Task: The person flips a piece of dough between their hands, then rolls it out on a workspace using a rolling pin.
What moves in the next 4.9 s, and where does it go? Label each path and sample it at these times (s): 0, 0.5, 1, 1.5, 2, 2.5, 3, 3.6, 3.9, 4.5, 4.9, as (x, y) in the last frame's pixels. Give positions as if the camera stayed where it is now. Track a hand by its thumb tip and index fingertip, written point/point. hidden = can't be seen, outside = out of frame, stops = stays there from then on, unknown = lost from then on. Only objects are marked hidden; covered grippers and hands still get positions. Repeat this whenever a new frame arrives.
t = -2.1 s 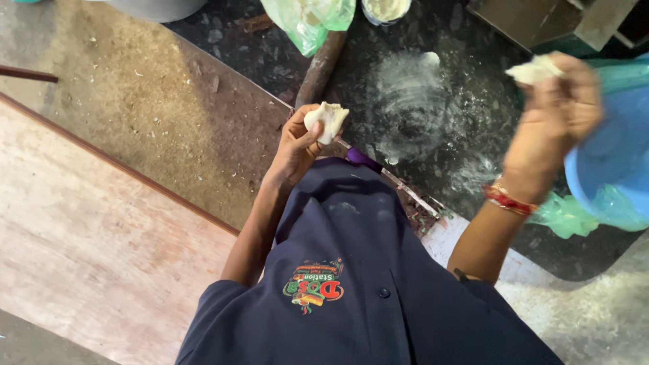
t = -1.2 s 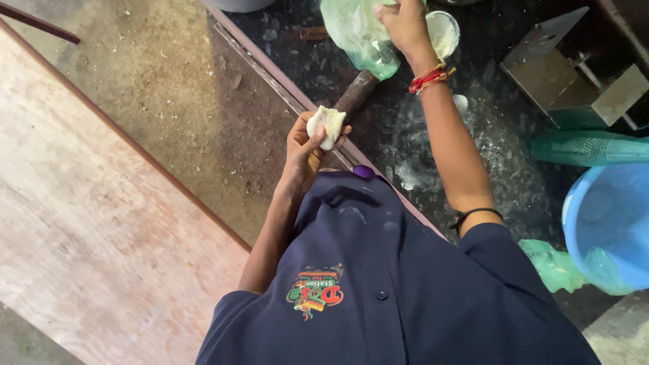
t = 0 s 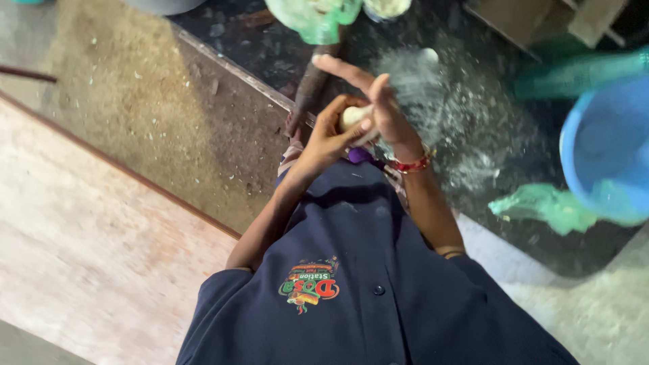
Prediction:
large piece of white dough: (356, 120) (378, 129) (386, 124) (391, 118) (396, 113) hidden hidden (406, 111) (402, 106) (406, 109) (414, 111)
left hand: (369, 124)/(367, 107) (375, 122)/(379, 105) (374, 125)/(383, 100) (343, 113)/(357, 73) (380, 83)/(371, 55) (329, 79)/(321, 54) (330, 77)/(327, 51) stops
right hand: (387, 85)/(327, 64) (422, 113)/(383, 67) (401, 99)/(392, 52) (377, 114)/(378, 67) (394, 117)/(403, 99) (407, 100)/(428, 74) (387, 96)/(406, 69) (412, 89)/(442, 71) (403, 82)/(432, 60) (413, 86)/(444, 66) (417, 94)/(442, 71)

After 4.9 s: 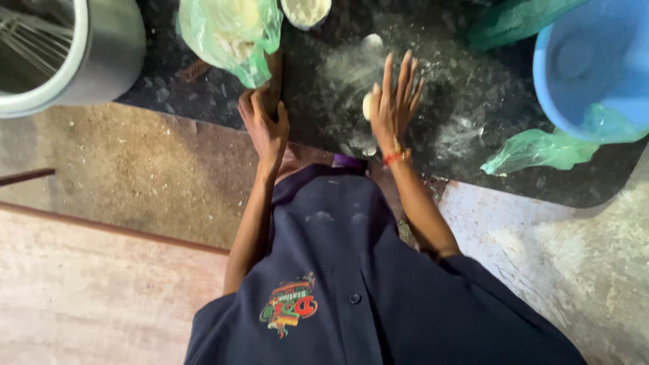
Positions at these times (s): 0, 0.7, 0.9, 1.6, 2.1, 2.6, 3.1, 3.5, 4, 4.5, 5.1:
large piece of white dough: (372, 106) (372, 115) (372, 117) (370, 100) (377, 107) (372, 101) (366, 94) (374, 109) (369, 120) (370, 91) (370, 87)
left hand: (280, 105)/(264, 85) (281, 102)/(264, 84) (279, 100)/(260, 83) (277, 102)/(257, 85) (277, 100)/(257, 85) (279, 94)/(256, 79) (280, 90)/(251, 70) (280, 95)/(256, 82) stops
right hand: (370, 88)/(385, 59) (357, 85)/(366, 56) (370, 94)/(380, 70) (371, 78)/(381, 51) (386, 86)/(389, 52) (351, 84)/(359, 55) (351, 77)/(366, 44) (378, 108)/(381, 80) (368, 128)/(370, 112) (365, 121)/(368, 99) (361, 108)/(364, 83)

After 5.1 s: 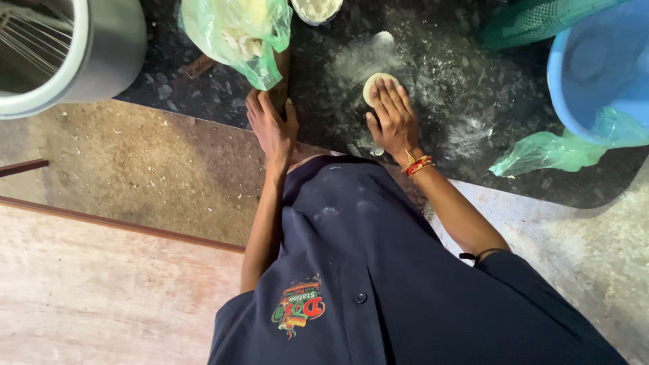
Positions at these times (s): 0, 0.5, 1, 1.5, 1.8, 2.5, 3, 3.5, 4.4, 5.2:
large piece of white dough: (380, 90) (377, 97) (375, 106) outside outside outside outside outside outside outside
right hand: (371, 112)/(374, 86) (385, 99)/(374, 79) (378, 104)/(374, 93) outside outside outside outside outside (312, 8)/outside (303, 5)/outside

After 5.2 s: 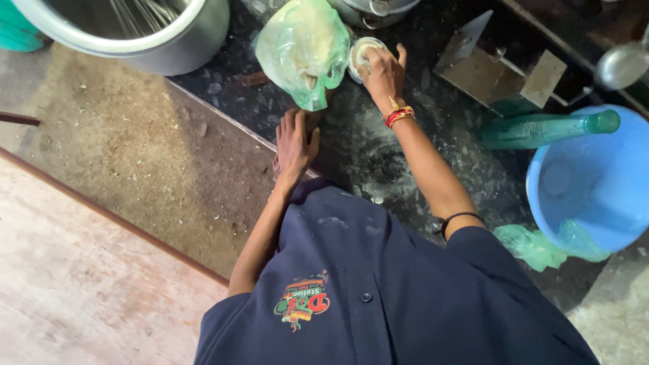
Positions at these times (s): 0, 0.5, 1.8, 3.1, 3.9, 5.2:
large piece of white dough: (366, 55) (364, 54) (366, 58) (369, 63) (374, 59) (385, 150)
wooden rolling pin: (313, 116) (313, 116) (313, 116) (313, 116) (313, 116) (400, 161)
left hand: (316, 131)/(306, 110) (315, 135)/(305, 112) (315, 131)/(305, 110) (316, 131)/(306, 110) (316, 131)/(306, 110) (362, 167)/(377, 148)
right hand: (358, 65)/(364, 53) (366, 61)/(361, 48) (380, 56)/(365, 60) (377, 65)/(368, 56) (378, 61)/(374, 54) (445, 160)/(453, 148)

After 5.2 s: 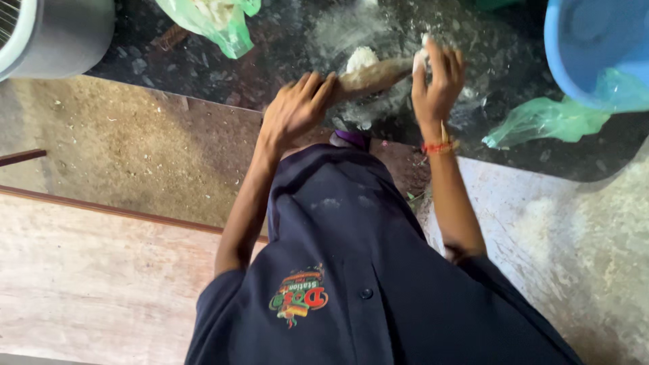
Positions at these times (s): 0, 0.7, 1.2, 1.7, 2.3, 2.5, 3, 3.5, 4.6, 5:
wooden rolling pin: (365, 79) (369, 56) (370, 41) (369, 44) (371, 86) (371, 94) (305, 107) (363, 42) (365, 62) (365, 52)
left hand: (322, 103)/(329, 75) (342, 37)/outside (341, 18)/outside (339, 28)/outside (347, 106)/(334, 76) (345, 117)/(331, 93) (290, 140)/(269, 119) (334, 55)/(321, 36) (348, 95)/(340, 51) (341, 81)/(327, 41)
right hand: (420, 57)/(426, 37) (408, 17)/outside (413, 2)/outside (408, 14)/outside (409, 54)/(424, 23) (385, 43)/(385, 18) (399, 22)/(398, 3) outside (405, 27)/outside (408, 26)/outside

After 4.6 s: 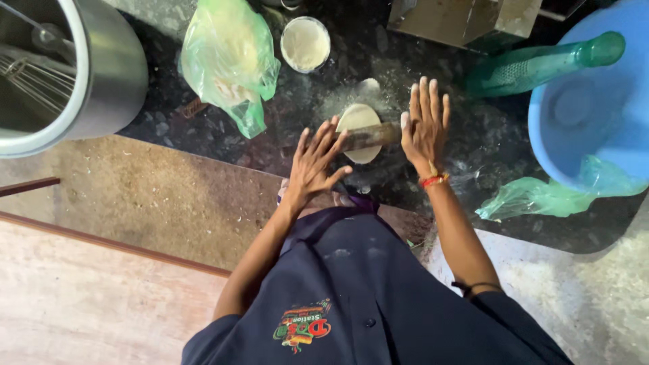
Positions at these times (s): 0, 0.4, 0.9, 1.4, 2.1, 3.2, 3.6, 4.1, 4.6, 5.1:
large piece of white dough: (360, 133) (360, 133) (360, 133) (360, 133) (360, 133) (387, 133) (369, 134) stops
wooden rolling pin: (367, 137) (367, 128) (359, 102) (366, 125) (370, 152) (274, 138) (314, 135) (382, 148) (378, 109) (379, 110)
left hand: (350, 163)/(344, 126) (344, 152)/(334, 117) (320, 82)/(303, 46) (334, 122)/(315, 81) (347, 170)/(337, 132) (270, 182)/(262, 174) (298, 172)/(281, 158) (355, 154)/(345, 134) (355, 79)/(337, 40) (352, 100)/(336, 59)
right hand: (405, 108)/(414, 79) (407, 106)/(416, 76) (400, 69)/(414, 34) (405, 96)/(414, 66) (406, 142)/(414, 115) (395, 134)/(397, 125) (358, 156)/(359, 147) (422, 115)/(427, 101) (425, 71)/(437, 69) (423, 82)/(438, 68)

